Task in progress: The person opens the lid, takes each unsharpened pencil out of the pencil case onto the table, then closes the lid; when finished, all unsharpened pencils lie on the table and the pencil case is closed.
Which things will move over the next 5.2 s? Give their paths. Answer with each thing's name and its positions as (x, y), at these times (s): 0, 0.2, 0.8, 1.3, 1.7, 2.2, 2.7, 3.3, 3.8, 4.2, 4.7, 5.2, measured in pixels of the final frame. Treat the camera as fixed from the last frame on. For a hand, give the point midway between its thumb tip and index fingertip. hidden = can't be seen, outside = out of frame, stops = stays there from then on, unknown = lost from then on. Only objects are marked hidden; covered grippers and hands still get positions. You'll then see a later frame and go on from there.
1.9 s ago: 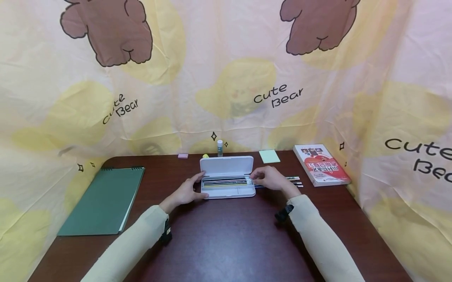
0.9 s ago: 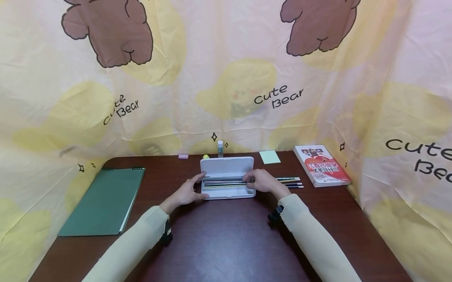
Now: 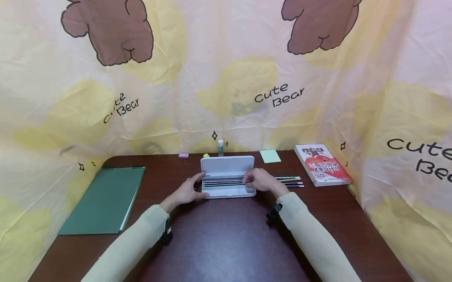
dark blue pencil: (227, 184) (227, 184) (235, 182) (252, 182) (265, 182) (275, 184) (279, 187) stops
right hand: (249, 186) (249, 185) (259, 182) (275, 180) (287, 182) (298, 185) (299, 187) (293, 184) (274, 180) (257, 179) (249, 182) (249, 183)

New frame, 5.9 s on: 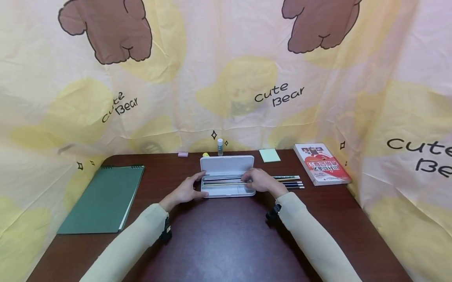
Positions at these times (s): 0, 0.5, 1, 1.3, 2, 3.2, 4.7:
red pencil: (227, 183) (227, 184) (227, 183) (229, 184) (248, 180) (278, 185) (281, 192)
right hand: (248, 183) (247, 184) (247, 186) (249, 184) (269, 180) (298, 186) (278, 179)

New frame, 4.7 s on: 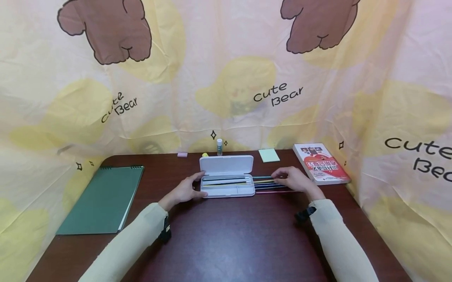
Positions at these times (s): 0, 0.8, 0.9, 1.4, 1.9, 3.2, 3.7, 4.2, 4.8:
black pencil: (225, 180) (225, 180) (225, 180) (225, 180) (225, 180) (235, 182) (252, 182) (270, 185) (279, 188)
right hand: (277, 179) (249, 181) (248, 182) (247, 183) (247, 185) (257, 182) (275, 181) (293, 185) (302, 188)

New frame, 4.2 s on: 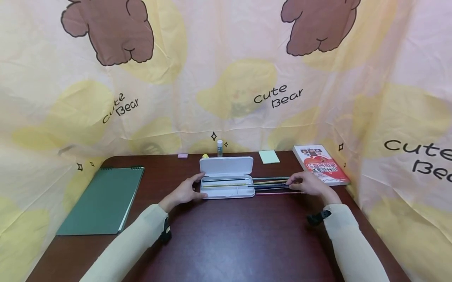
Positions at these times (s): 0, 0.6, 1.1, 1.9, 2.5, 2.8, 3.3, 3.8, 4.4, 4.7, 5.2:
black pencil: (270, 186) (279, 189) stops
yellow pencil: (225, 186) (225, 186) (225, 186) (225, 186) (225, 186) (225, 186) (225, 185) (226, 185) (229, 184) (235, 184) (251, 184)
right hand: (293, 186) (301, 189) (299, 189) (271, 180) (251, 183) (247, 185) (247, 186) (247, 187) (250, 184) (256, 183) (274, 182)

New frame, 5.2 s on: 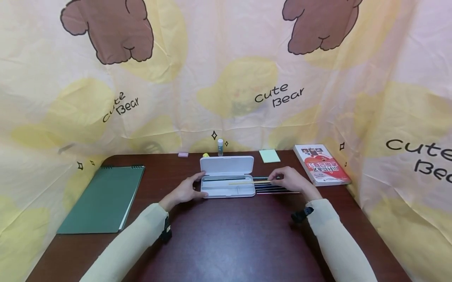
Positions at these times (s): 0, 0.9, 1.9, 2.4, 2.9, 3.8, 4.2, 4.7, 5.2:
yellow pencil: (251, 183) (279, 187) stops
dark green pencil: (225, 179) (225, 179) (225, 179) (225, 179) (225, 179) (226, 183) (227, 185) (229, 184) (237, 183)
right hand: (274, 181) (302, 188) (296, 185) (274, 179) (254, 180) (246, 185) (248, 187) (248, 185) (259, 183)

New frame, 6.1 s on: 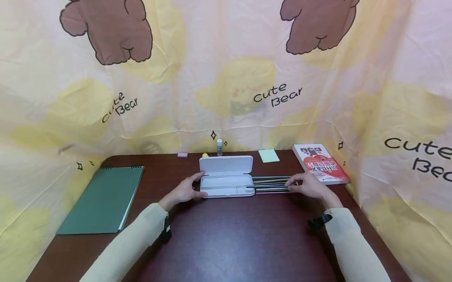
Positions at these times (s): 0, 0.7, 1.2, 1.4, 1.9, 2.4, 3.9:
dark green pencil: (269, 186) (281, 193) stops
right hand: (291, 187) (303, 193) (301, 192) (298, 190) (281, 183) (261, 180) (246, 187)

